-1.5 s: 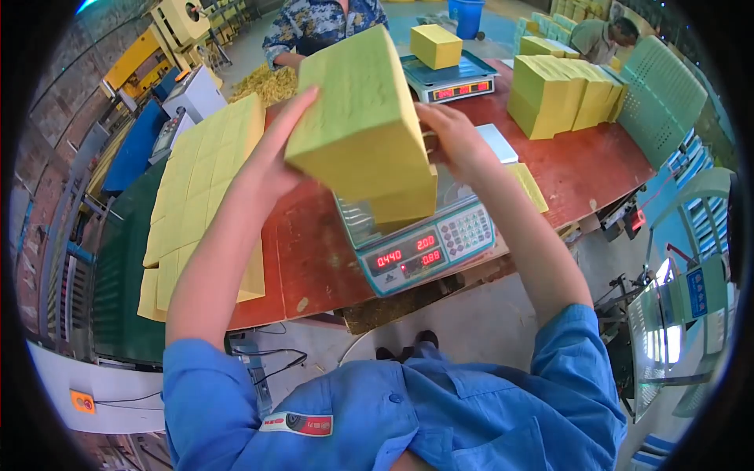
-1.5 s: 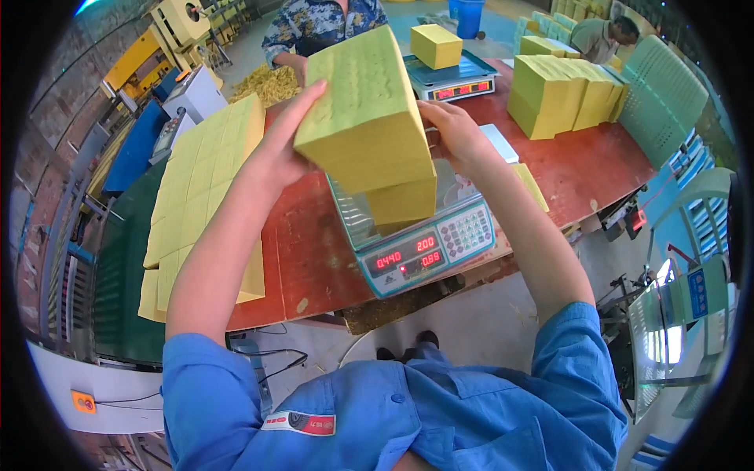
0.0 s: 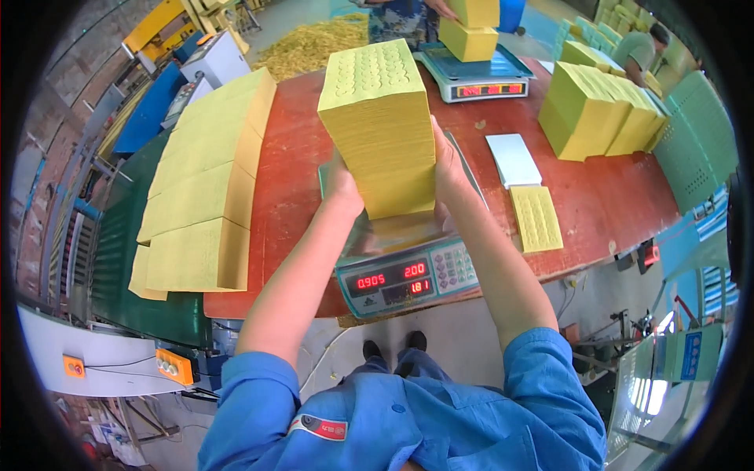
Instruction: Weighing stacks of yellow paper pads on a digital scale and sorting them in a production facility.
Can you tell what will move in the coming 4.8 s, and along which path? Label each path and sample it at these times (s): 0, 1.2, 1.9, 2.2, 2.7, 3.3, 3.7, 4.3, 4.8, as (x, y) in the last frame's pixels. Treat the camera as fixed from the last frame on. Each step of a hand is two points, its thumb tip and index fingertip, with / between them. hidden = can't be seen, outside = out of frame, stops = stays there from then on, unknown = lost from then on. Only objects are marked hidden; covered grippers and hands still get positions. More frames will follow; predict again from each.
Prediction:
thin yellow paper pad: (536, 218) (536, 218) (536, 218) (537, 215) (540, 215) (546, 231) (540, 277) (505, 182) (369, 60)
left hand: (355, 134)/(370, 127) (337, 382)/(344, 377) (534, 252)/(533, 237) (534, 236)/(526, 208) (533, 250)/(535, 231) (539, 254)/(537, 252) (529, 312)/(531, 303) (447, 202)/(446, 219) (334, 65)/(330, 83)
right hand: (434, 120)/(412, 117) (434, 368)/(423, 367) (530, 299)/(517, 297) (551, 305)/(542, 300) (555, 299)/(546, 293) (551, 315)/(543, 308) (548, 296)/(540, 291) (551, 212)/(546, 220) (413, 58)/(412, 40)

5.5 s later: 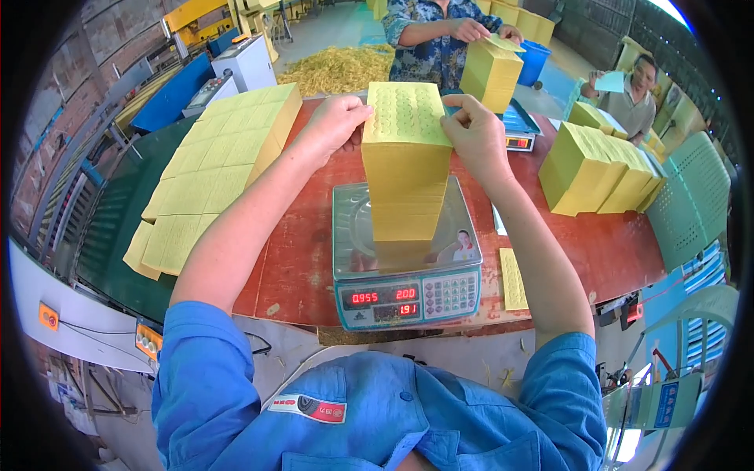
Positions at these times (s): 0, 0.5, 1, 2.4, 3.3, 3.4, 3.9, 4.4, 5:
yellow paper stack: (406, 162) (406, 162) (406, 162) (394, 184) (470, 240) (512, 241) (627, 234) (669, 236) (666, 227)
yellow paper stack: (404, 217) (404, 217) (404, 217) (409, 253) (480, 294) (517, 291) (622, 270) (655, 263) (654, 252)
thin yellow paper pad: (406, 113) (399, 113) hidden (393, 155) (480, 212) (528, 217) (628, 219) (670, 228) (668, 217)
left hand: (372, 108)/(363, 127) (266, 270)/(280, 292) (274, 324)/(292, 339) (368, 138)/(381, 152) (437, 194)/(447, 205) (488, 201)/(491, 211) (627, 217)/(616, 223) (658, 238)/(667, 219) (656, 233)/(675, 222)
right hand: (446, 121)/(449, 105) (498, 241)/(492, 227) (504, 287)/(495, 279) (434, 174)/(420, 174) (493, 295)/(475, 284) (527, 293)/(511, 283) (631, 263)/(620, 262) (630, 290)/(634, 283) (631, 248)/(640, 240)

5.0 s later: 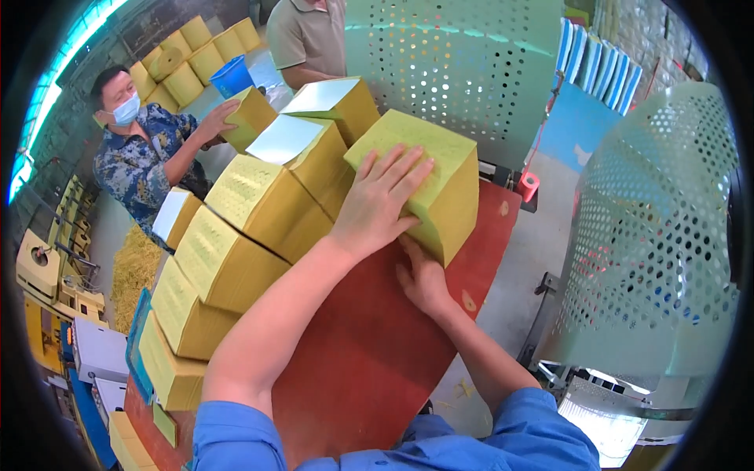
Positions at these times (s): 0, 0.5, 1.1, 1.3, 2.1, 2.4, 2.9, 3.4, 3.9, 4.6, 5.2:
yellow paper stack: (422, 183) (428, 138) (425, 140) (416, 140) stops
yellow paper stack: (448, 230) (440, 186) (432, 180) (424, 170) hidden hidden hidden hidden hidden hidden hidden
thin yellow paper pad: (410, 159) (413, 102) (416, 100) (411, 91) hidden hidden hidden hidden hidden hidden hidden
left hand: (412, 220)/(428, 161) (425, 143)/(428, 95) (403, 303)/(417, 253) (339, 404)/(333, 369) outside unknown
right hand: (402, 267)/(407, 236) (398, 198)/(393, 186) (451, 215)/(470, 190) (444, 208)/(461, 181) outside outside outside outside unknown

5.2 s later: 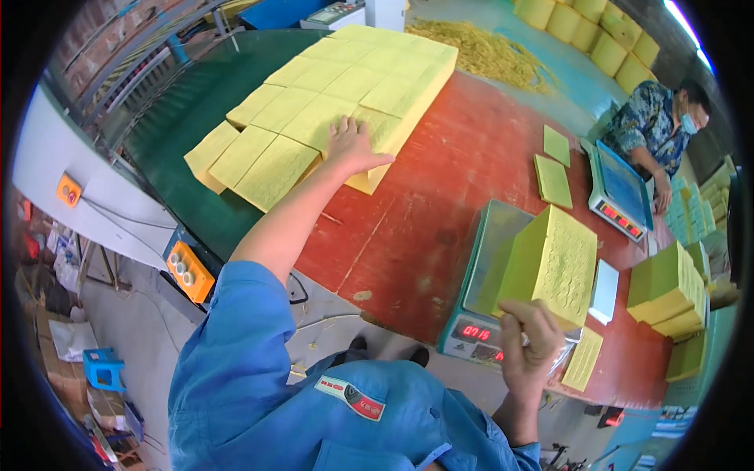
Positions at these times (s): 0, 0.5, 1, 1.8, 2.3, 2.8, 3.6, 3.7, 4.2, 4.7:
yellow paper stack: (548, 268) (548, 268) (548, 268) (548, 268) (548, 268) (548, 268) (548, 268) (548, 268) (520, 299) (534, 279)
yellow paper stack: (368, 147) (389, 276) (365, 293) (369, 315) (596, 242) (588, 249) (587, 248) (584, 247) (569, 234) (576, 220)
left hand: (387, 155)/(359, 120) (361, 293)/(404, 262) (321, 301)/(338, 289) (320, 327)/(331, 299) (603, 194)/(588, 196) (598, 209)/(576, 206) (591, 198)/(571, 202) (585, 198)/(568, 202) (529, 232)/(535, 220) (549, 216)/(544, 207)
right hand: (509, 316)/(508, 304) (416, 273)/(425, 243) (387, 299)/(402, 280) (420, 326)/(422, 303) (611, 258)/(595, 247) (600, 265)/(584, 259) (600, 267)/(586, 257) (595, 267)/(582, 257) (603, 264)/(587, 235) (608, 242)/(587, 221)

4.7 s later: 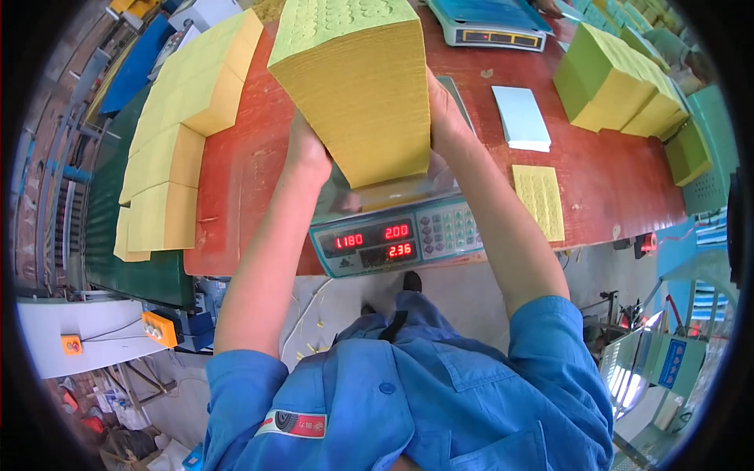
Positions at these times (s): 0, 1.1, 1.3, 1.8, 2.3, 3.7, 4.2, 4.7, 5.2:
yellow paper stack: (353, 65) (371, 81) stops
thin yellow paper pad: (540, 201) (540, 201) (540, 201) (540, 201) (542, 199) outside (375, 2) (370, 8) (367, 14)
left hand: (322, 85)/(337, 79) (301, 297)/(316, 292) (310, 285)/(326, 280) (495, 256)/(497, 249) (532, 237)/(533, 231) outside/(282, 15) (307, 11)/(302, 35) (307, 12)/(302, 38) (291, 22)/(286, 50)
right hand: (426, 56)/(400, 55) (423, 310)/(412, 302) (427, 295)/(416, 288) (506, 263)/(499, 252) (543, 291)/(539, 283) outside outside outside outside

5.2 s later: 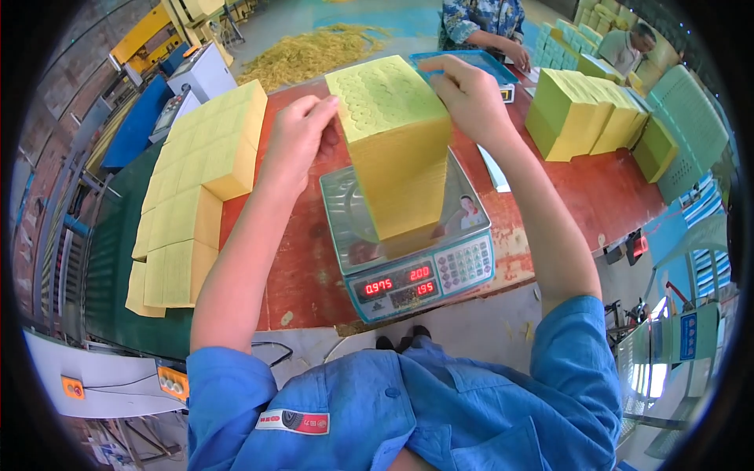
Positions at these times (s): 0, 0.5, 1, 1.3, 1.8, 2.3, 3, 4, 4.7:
yellow paper stack: (406, 210) (406, 210) (406, 210) (406, 210) (385, 211) (415, 256) (425, 238) (609, 210) (633, 197)
yellow paper stack: (395, 141) (395, 141) (395, 141) (395, 141) (369, 137) (415, 175) (420, 166) (617, 170) (654, 165)
thin yellow paper pad: (385, 97) (381, 97) (377, 98) (374, 98) (358, 106) (411, 152) (404, 140) (615, 159) (655, 155)
left hand: (335, 102)/(331, 125) (289, 249)/(294, 269) (301, 254)/(307, 275) (308, 233)/(322, 245) (337, 159)/(348, 155) (376, 203)/(379, 190) (380, 142)/(394, 152) (620, 162)/(609, 165) (637, 185)/(651, 163)
right hand: (436, 80)/(428, 72) (485, 215)/(471, 204) (489, 224)/(476, 214) (481, 214)/(469, 205) (434, 157)/(422, 144) (469, 209)/(454, 193) (462, 237)/(444, 238) (624, 205)/(613, 204) (605, 217)/(610, 201)

